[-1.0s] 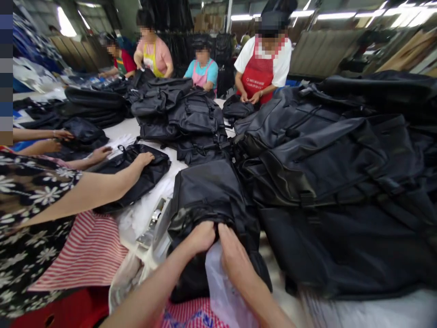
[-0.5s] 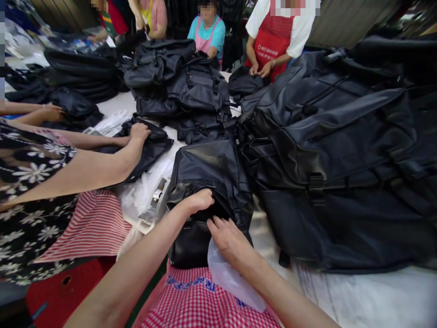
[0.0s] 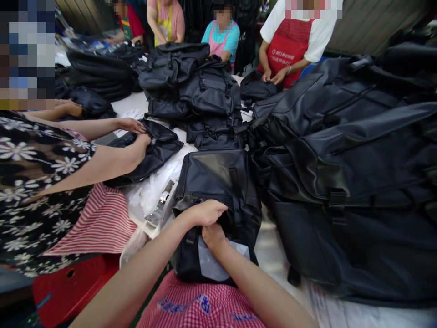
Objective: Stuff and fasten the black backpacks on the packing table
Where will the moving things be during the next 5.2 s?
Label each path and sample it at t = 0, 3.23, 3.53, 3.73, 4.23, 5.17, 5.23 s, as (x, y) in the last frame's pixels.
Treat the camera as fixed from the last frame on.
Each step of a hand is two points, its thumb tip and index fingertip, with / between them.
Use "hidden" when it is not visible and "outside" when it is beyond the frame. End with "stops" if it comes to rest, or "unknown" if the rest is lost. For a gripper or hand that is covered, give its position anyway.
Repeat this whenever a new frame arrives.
black backpack: (217, 210) (218, 214) (217, 216) (216, 220) (215, 222) stops
right hand: (209, 229)/(206, 226) (216, 239)/(215, 227) (236, 229)/(227, 223) (221, 233)/(210, 223) (204, 222)/(196, 219) (247, 249)/(242, 245) (245, 245)/(240, 244)

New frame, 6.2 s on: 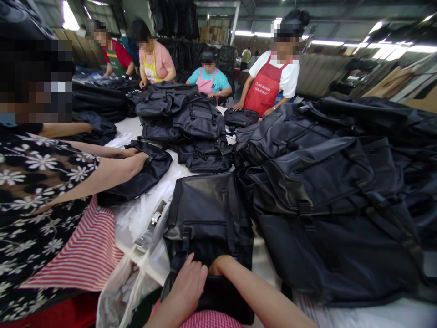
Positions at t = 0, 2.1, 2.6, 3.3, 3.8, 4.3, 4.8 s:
black backpack: (208, 240) (203, 225) (203, 238) stops
left hand: (198, 284)/(206, 271) (185, 235)/(183, 215) (172, 259)/(174, 243) (164, 267)/(172, 259) (181, 244)/(183, 244) (174, 252)/(182, 241) (177, 261)/(183, 241)

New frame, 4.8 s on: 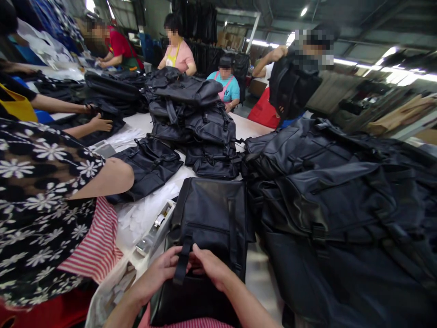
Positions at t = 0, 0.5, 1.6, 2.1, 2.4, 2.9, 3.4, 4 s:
left hand: (184, 272)/(190, 250) (184, 279)/(188, 261) (189, 263)/(186, 264) (179, 281)/(190, 269) (176, 283)/(188, 276) (183, 272)/(186, 268) (185, 269)/(186, 263) (182, 268)/(181, 273)
right hand: (194, 241)/(182, 260) (189, 239)/(181, 254) (194, 258)/(194, 265) (191, 253)/(189, 260) (195, 242)/(192, 242) (192, 235)/(189, 234) (205, 192)/(201, 192) (204, 196)/(204, 195)

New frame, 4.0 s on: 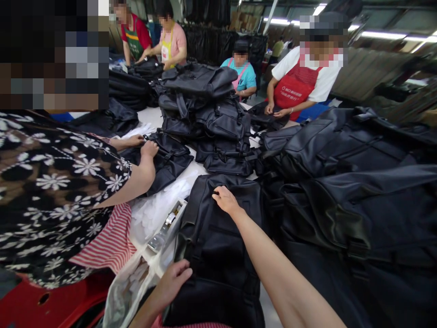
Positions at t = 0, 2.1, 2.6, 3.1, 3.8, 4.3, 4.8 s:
left hand: (193, 271)/(192, 275) (243, 275)/(241, 267) (248, 280)/(239, 285) (241, 287)/(240, 291) (181, 285)/(185, 277) (186, 264)/(186, 265) (171, 285)/(173, 289)
right hand: (216, 195)/(215, 193) (267, 248)/(262, 248) unknown

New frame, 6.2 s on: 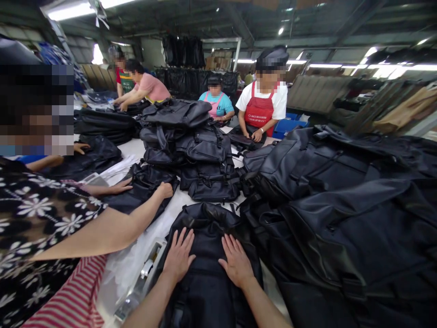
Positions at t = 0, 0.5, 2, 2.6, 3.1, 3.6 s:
black backpack: (207, 269) (207, 285) (208, 286) (209, 299) (207, 319) (211, 284)
left hand: (191, 255)/(195, 235) (194, 260)/(199, 243) (212, 300)/(213, 270) outside/(149, 317) outside (117, 292)/(144, 279)

